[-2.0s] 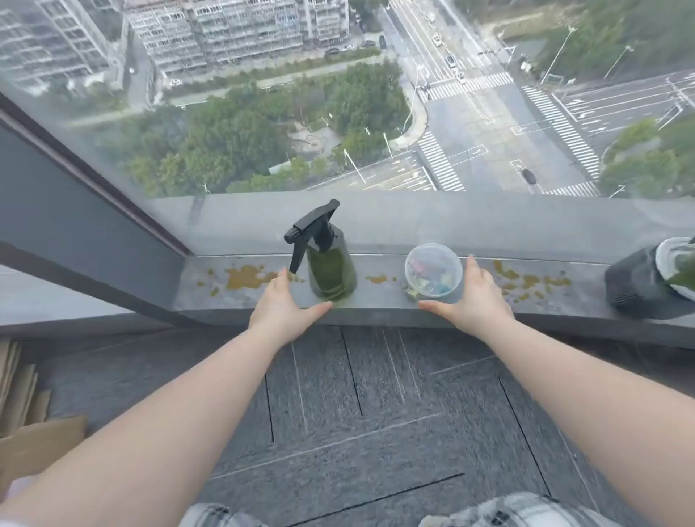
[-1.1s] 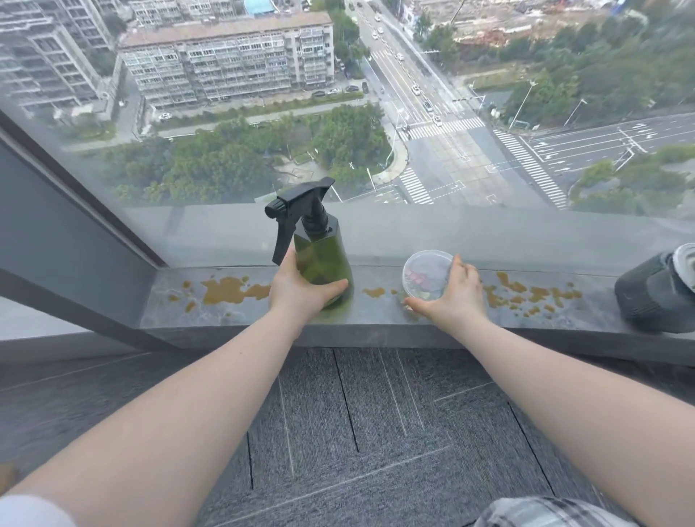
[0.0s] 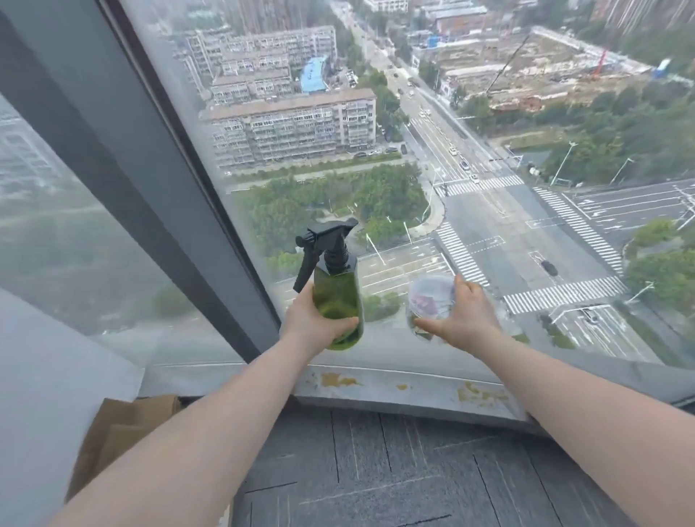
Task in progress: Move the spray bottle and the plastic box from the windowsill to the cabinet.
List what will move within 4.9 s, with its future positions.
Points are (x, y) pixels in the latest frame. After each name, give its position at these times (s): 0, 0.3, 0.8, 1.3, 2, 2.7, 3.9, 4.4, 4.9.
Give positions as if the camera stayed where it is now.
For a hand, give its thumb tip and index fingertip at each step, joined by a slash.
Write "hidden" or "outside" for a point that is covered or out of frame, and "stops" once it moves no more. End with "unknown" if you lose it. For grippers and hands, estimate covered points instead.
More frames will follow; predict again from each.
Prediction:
green spray bottle: (336, 287) (258, 327) hidden hidden hidden hidden hidden hidden hidden
round clear plastic box: (432, 303) (386, 313) outside hidden hidden hidden hidden hidden hidden
left hand: (358, 317)/(331, 290) (303, 357)/(250, 328) unknown
right hand: (413, 319)/(460, 273) (362, 339)/(402, 266) outside/(7, 506) unknown

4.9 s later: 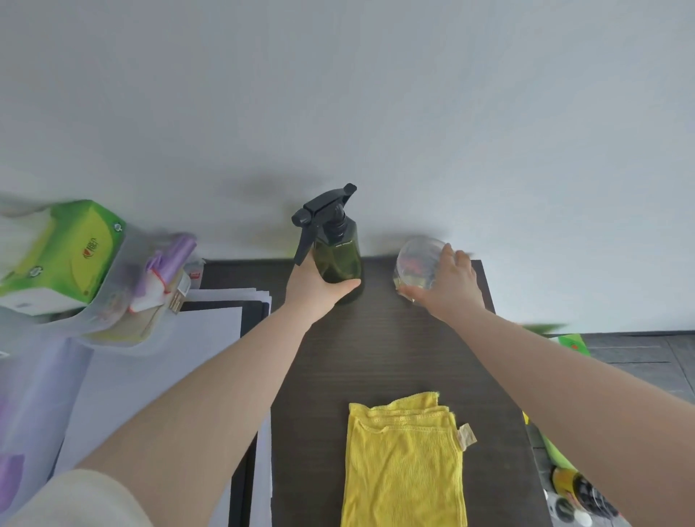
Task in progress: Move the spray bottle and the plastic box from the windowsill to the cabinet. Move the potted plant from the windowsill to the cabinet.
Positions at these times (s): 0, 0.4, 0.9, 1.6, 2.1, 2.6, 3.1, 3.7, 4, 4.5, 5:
left hand: (359, 278)/(327, 247) (349, 292)/(323, 290) (541, 362)/(500, 370) outside outside unknown
right hand: (399, 286)/(449, 241) (414, 295)/(459, 261) (609, 364)/(650, 386) outside unknown

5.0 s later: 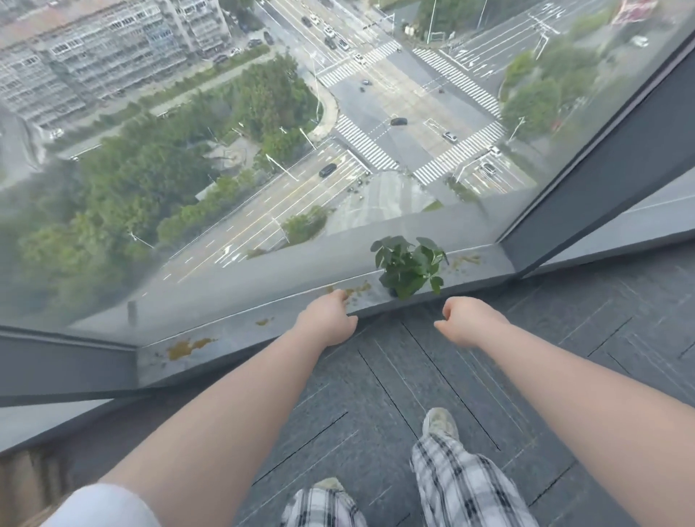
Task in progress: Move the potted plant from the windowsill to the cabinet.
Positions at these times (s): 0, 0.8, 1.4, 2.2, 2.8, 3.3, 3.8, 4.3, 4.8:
potted plant: (405, 269) (405, 269) (405, 270) (399, 246) outside hidden hidden hidden hidden
left hand: (353, 313)/(345, 291) (387, 302)/(372, 276) (399, 293)/(395, 284) (390, 291)/(380, 274) (178, 233)/(153, 149) unknown
right hand: (438, 319)/(445, 317) (420, 299)/(431, 281) (406, 292)/(409, 277) (402, 292)/(405, 266) (245, 228)/(258, 151) unknown

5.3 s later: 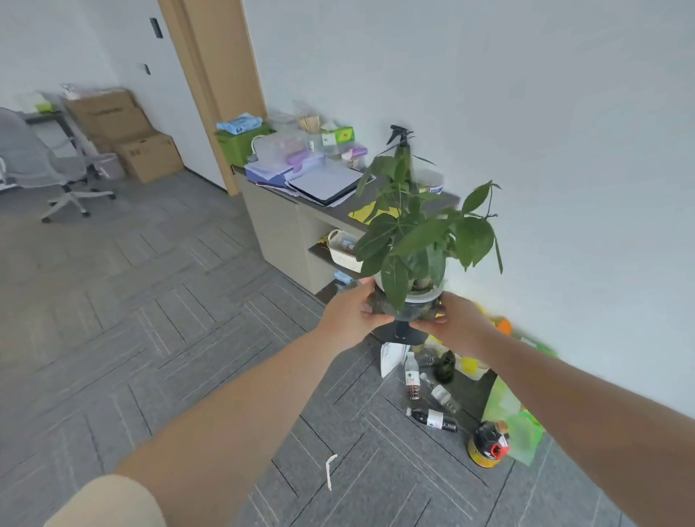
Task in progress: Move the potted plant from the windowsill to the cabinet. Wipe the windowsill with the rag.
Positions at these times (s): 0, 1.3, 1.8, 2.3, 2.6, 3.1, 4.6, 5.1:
potted plant: (410, 261) (397, 164) (401, 170) (402, 172) (403, 171) (403, 171) hidden hidden
yellow rag: (367, 213) (367, 213) (367, 213) (367, 213) (367, 213) (375, 212) outside hidden
left hand: (393, 318)/(389, 288) (380, 183)/(385, 177) (383, 182)/(387, 181) (385, 184)/(385, 183) (382, 197)/(384, 194) (376, 209)/(380, 208) (685, 380)/(693, 385) unknown
right hand: (409, 321)/(421, 305) (385, 186)/(396, 187) (391, 190)/(405, 186) (392, 189)/(405, 191) (389, 206)/(405, 208) (390, 215)/(393, 213) outside unknown

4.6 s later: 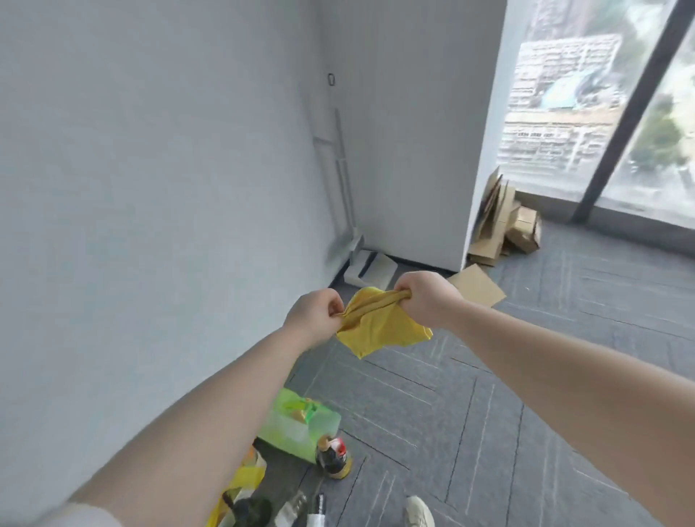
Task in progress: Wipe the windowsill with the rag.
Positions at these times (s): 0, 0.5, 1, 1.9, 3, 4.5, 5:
yellow rag: (380, 322) (608, 232) outside outside (657, 185) (618, 207) (659, 214)
left hand: (339, 316)/(341, 313) (574, 204)/(581, 205) outside outside (648, 171)/(650, 174) (614, 195)/(612, 198) (638, 203)/(634, 205)
right hand: (410, 297)/(394, 298) (660, 215)/(643, 213) outside outside (681, 176)/(676, 175) (613, 198)/(602, 198) (654, 203)/(643, 206)

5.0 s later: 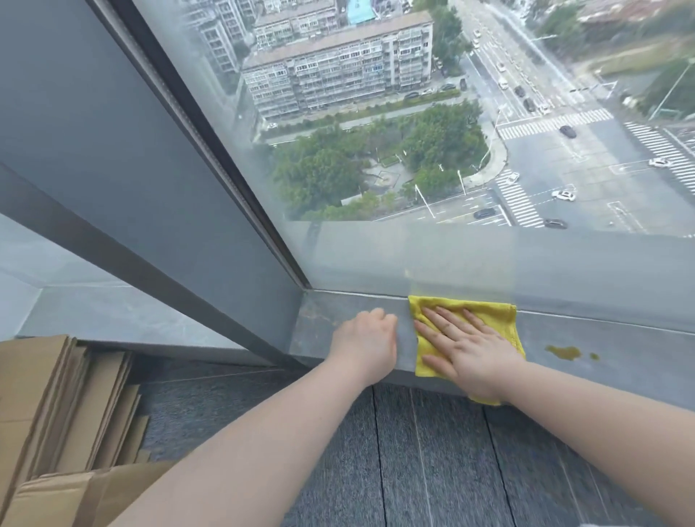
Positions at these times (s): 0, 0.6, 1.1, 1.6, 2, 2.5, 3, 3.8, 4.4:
yellow rag: (467, 340) (470, 355) (639, 398) (594, 358) (610, 358) outside outside outside outside
left hand: (391, 328)/(386, 329) (408, 355)/(403, 317) (465, 347)/(445, 340) (498, 354)/(495, 313) (498, 351)/(493, 312) (568, 339)/(545, 324) outside outside outside
right hand: (433, 355)/(412, 313) (424, 369)/(416, 321) (568, 387)/(569, 340) (550, 362)/(538, 321) (544, 359)/(541, 321) (657, 368)/(653, 330) outside outside outside

